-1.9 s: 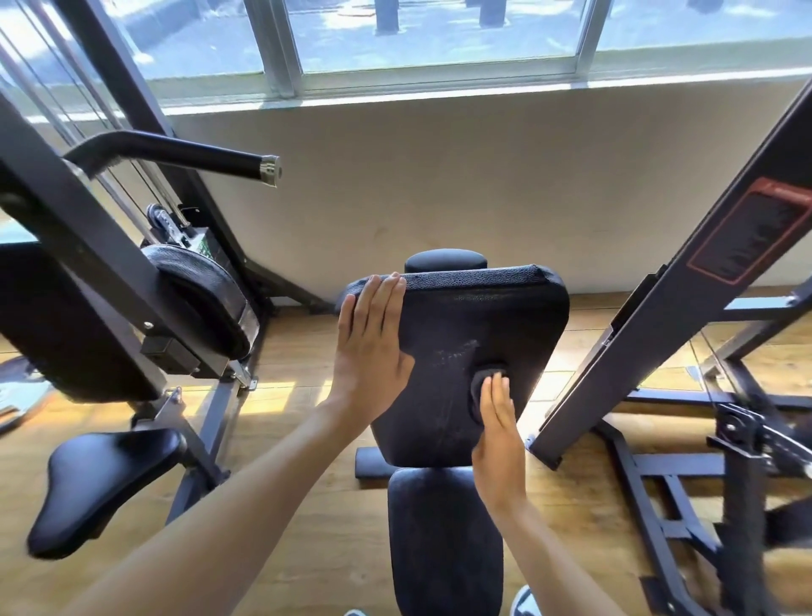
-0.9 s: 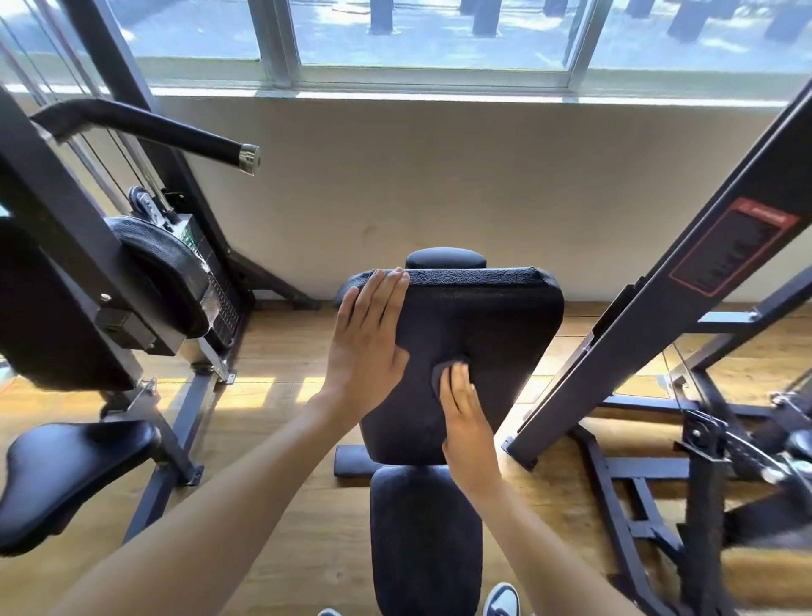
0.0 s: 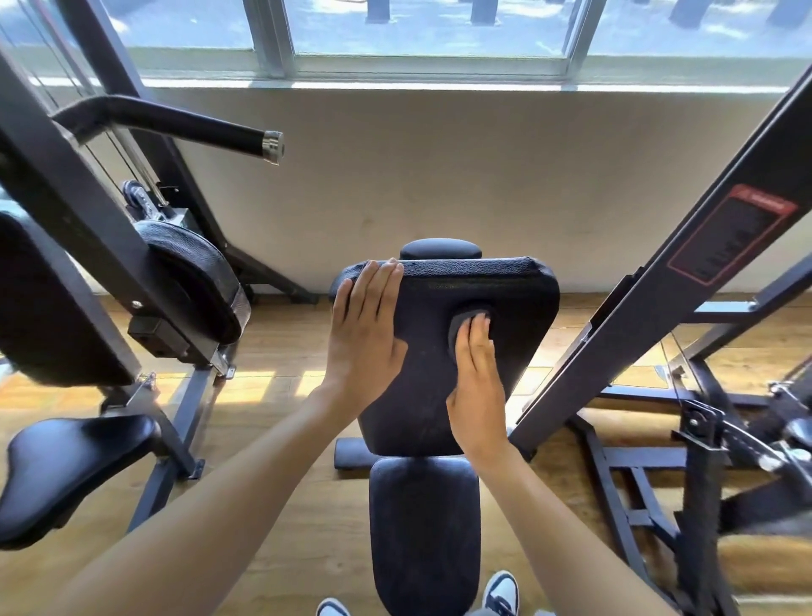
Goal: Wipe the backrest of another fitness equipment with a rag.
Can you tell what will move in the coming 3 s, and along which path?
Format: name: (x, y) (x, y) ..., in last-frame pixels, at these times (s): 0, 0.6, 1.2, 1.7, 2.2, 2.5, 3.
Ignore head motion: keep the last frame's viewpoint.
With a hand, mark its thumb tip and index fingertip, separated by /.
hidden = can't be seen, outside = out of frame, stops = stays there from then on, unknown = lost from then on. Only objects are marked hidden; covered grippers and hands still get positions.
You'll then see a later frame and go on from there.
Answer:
dark gray rag: (467, 330) (450, 254) (435, 270) (441, 288) (410, 304) (412, 315) (382, 326)
left hand: (385, 337)/(390, 267) (385, 337)/(390, 267) (467, 344)/(442, 271) (441, 330)/(440, 290) (400, 320)/(401, 306) (445, 332)/(404, 300) (407, 337)/(378, 314)
right hand: (470, 393)/(468, 325) (456, 301)/(459, 246) (451, 293)/(459, 236) (477, 286)/(464, 246) (484, 298)/(449, 270) (475, 304)/(440, 279) (453, 308)/(408, 290)

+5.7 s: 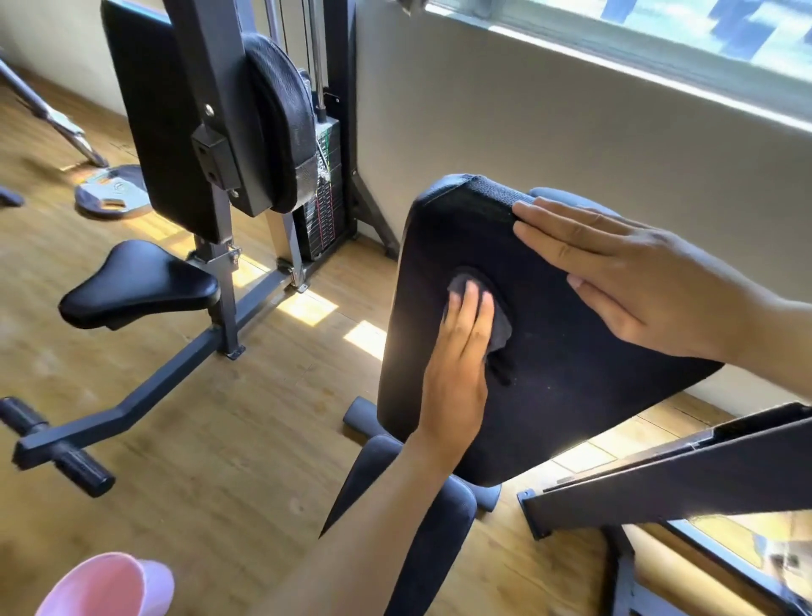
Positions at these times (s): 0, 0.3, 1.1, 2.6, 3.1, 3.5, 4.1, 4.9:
dark gray rag: (480, 309) (460, 225) (425, 266) (437, 310) (436, 324) (500, 326) (453, 347) (481, 327)
left hand: (476, 335)/(475, 286) (455, 265)/(451, 208) (453, 297)/(417, 247) (456, 340)/(424, 300) (452, 352)/(420, 317) (502, 358)/(485, 317) (450, 342)/(443, 328) (482, 327)/(481, 316)
right hand: (572, 266)/(524, 217) (565, 274)/(521, 221) (508, 263)/(463, 210) (483, 262)/(439, 207) (480, 261)/(439, 207) (479, 260)/(439, 209) (480, 260)/(439, 207) (491, 253)/(435, 218)

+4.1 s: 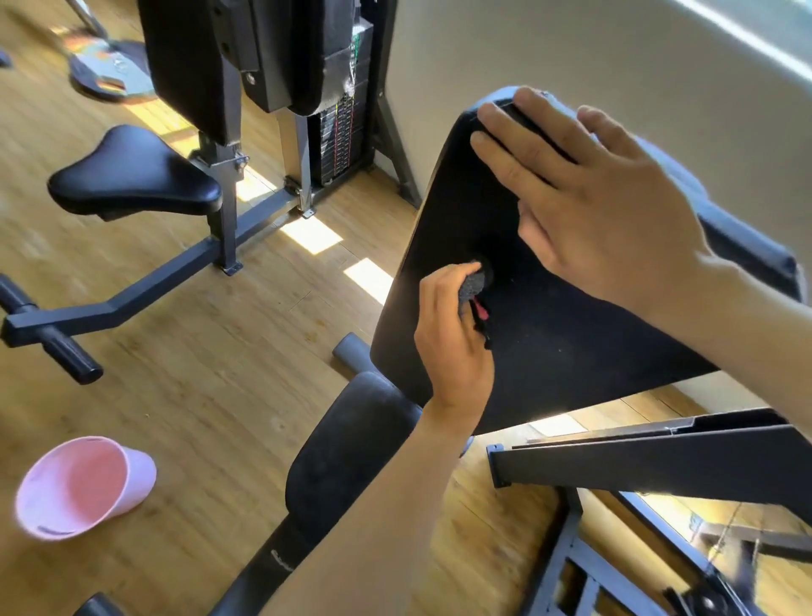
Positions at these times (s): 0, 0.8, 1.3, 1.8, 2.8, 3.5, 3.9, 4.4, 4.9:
dark gray rag: (472, 291) (505, 275) (518, 256) (520, 259) (505, 262) (603, 331) (593, 330) (549, 332) (579, 352)
left hand: (471, 284)/(464, 270) (506, 275)/(509, 263) (512, 285)/(526, 255) (516, 297)/(531, 256) (496, 292)/(506, 249) (573, 359)/(612, 335) (550, 354)/(596, 334) (506, 361)/(547, 322) (544, 386)/(577, 350)
right hand: (526, 196)/(494, 123) (541, 191)/(486, 136) (546, 179)/(490, 141) (539, 192)/(489, 155) (541, 203)/(487, 167) (541, 196)/(489, 165) stops

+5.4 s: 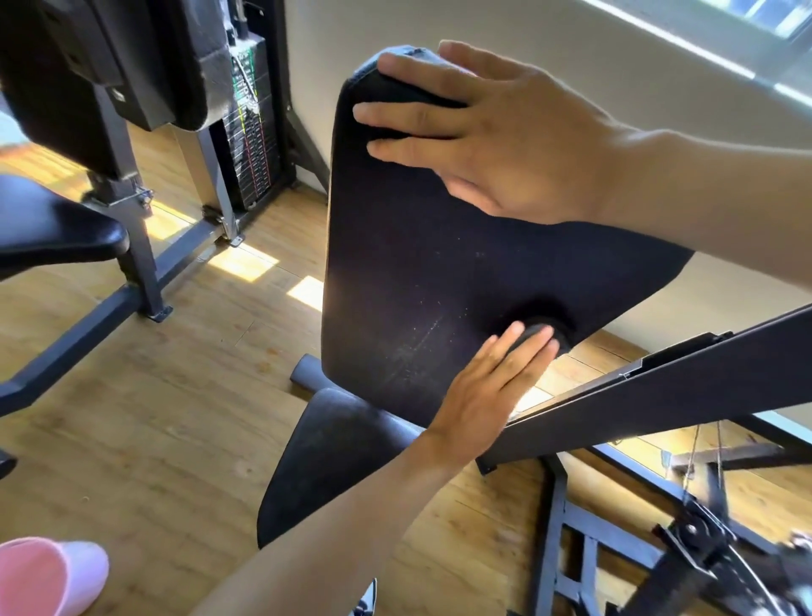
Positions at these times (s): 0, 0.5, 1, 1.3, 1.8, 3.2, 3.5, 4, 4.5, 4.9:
dark gray rag: (538, 340) (494, 356) (506, 368) (498, 383) (492, 396) (466, 322) (452, 321) (445, 322) (443, 311) (451, 310)
left hand: (498, 370)/(541, 334) (474, 392)/(503, 351) (494, 406)/(515, 364) (486, 414)/(506, 377) (484, 427)/(499, 383) (488, 340)/(451, 309) (479, 331)/(441, 306) (470, 335)/(433, 311) (469, 329)/(431, 302) (475, 326)/(440, 296)
right hand: (443, 164)/(382, 133) (478, 262)/(424, 211) (473, 257)/(419, 214) (469, 261)/(417, 211) (470, 265)/(418, 215) unknown

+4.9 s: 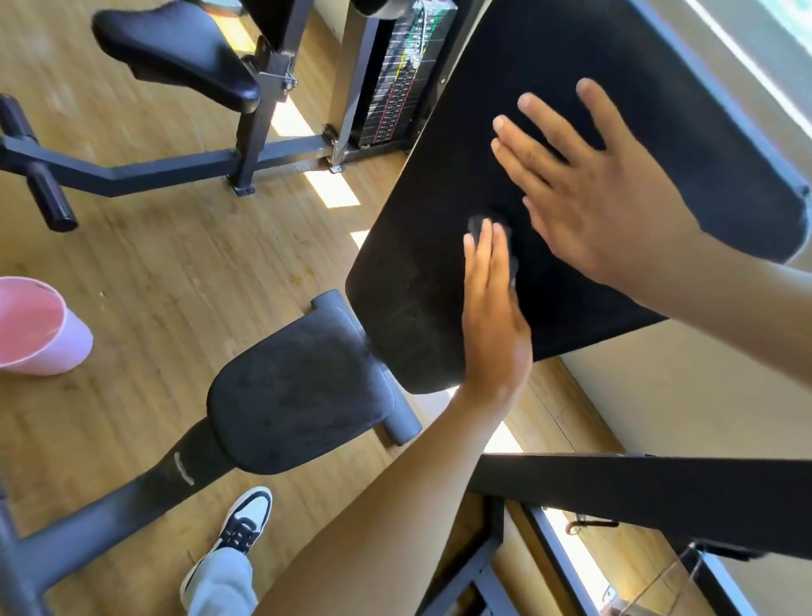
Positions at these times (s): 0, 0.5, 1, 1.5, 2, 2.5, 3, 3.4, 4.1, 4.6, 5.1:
dark gray rag: (492, 248) (459, 222) (482, 248) (458, 225) (531, 342) (425, 365) (417, 378) (446, 365) (392, 381) (416, 370) (460, 310)
left hand: (506, 273)/(490, 230) (473, 250)/(454, 205) (475, 254)/(456, 210) (468, 246)/(450, 208) (535, 370)/(533, 325) (441, 379)/(428, 349) (437, 388)/(418, 362) (452, 380)/(435, 349) (406, 392)/(389, 372) (430, 381)/(407, 359) (478, 349)/(459, 312)

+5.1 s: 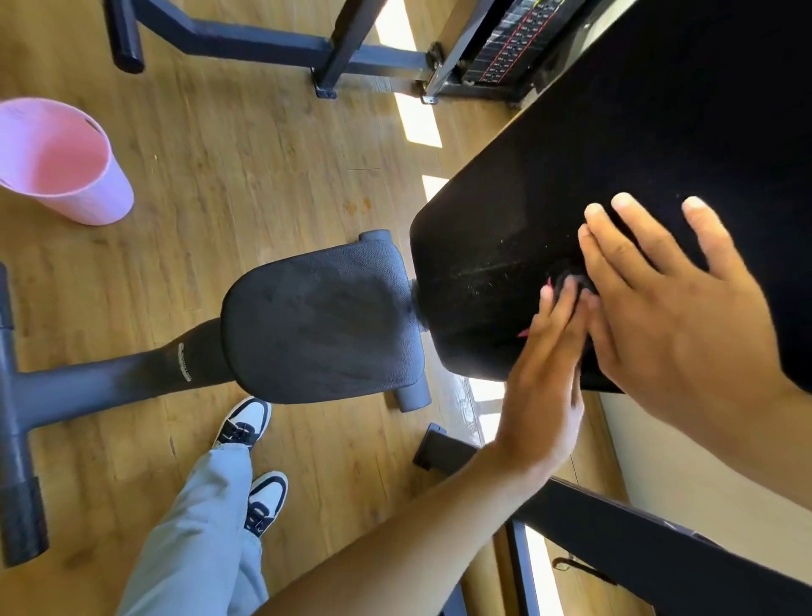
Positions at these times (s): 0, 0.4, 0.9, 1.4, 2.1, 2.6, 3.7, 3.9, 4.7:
dark gray rag: (566, 293) (450, 303) (432, 311) (464, 291) (470, 247) (479, 231) (418, 290) (394, 283) (432, 222)
left hand: (570, 351)/(565, 296) (467, 320)/(445, 293) (450, 321)/(441, 298) (482, 308)/(468, 280) (471, 274)/(466, 245) (491, 264)/(478, 222) (461, 294)/(453, 281) (416, 298)/(399, 278) (453, 241)/(442, 222)
right hand: (589, 293)/(601, 216) (583, 298)/(594, 218) (580, 297)/(592, 211) (576, 292)/(585, 206) (612, 272)/(620, 180) (609, 277)/(617, 182) (597, 279)/(612, 185) (584, 276)/(603, 183) (566, 275)/(576, 179)

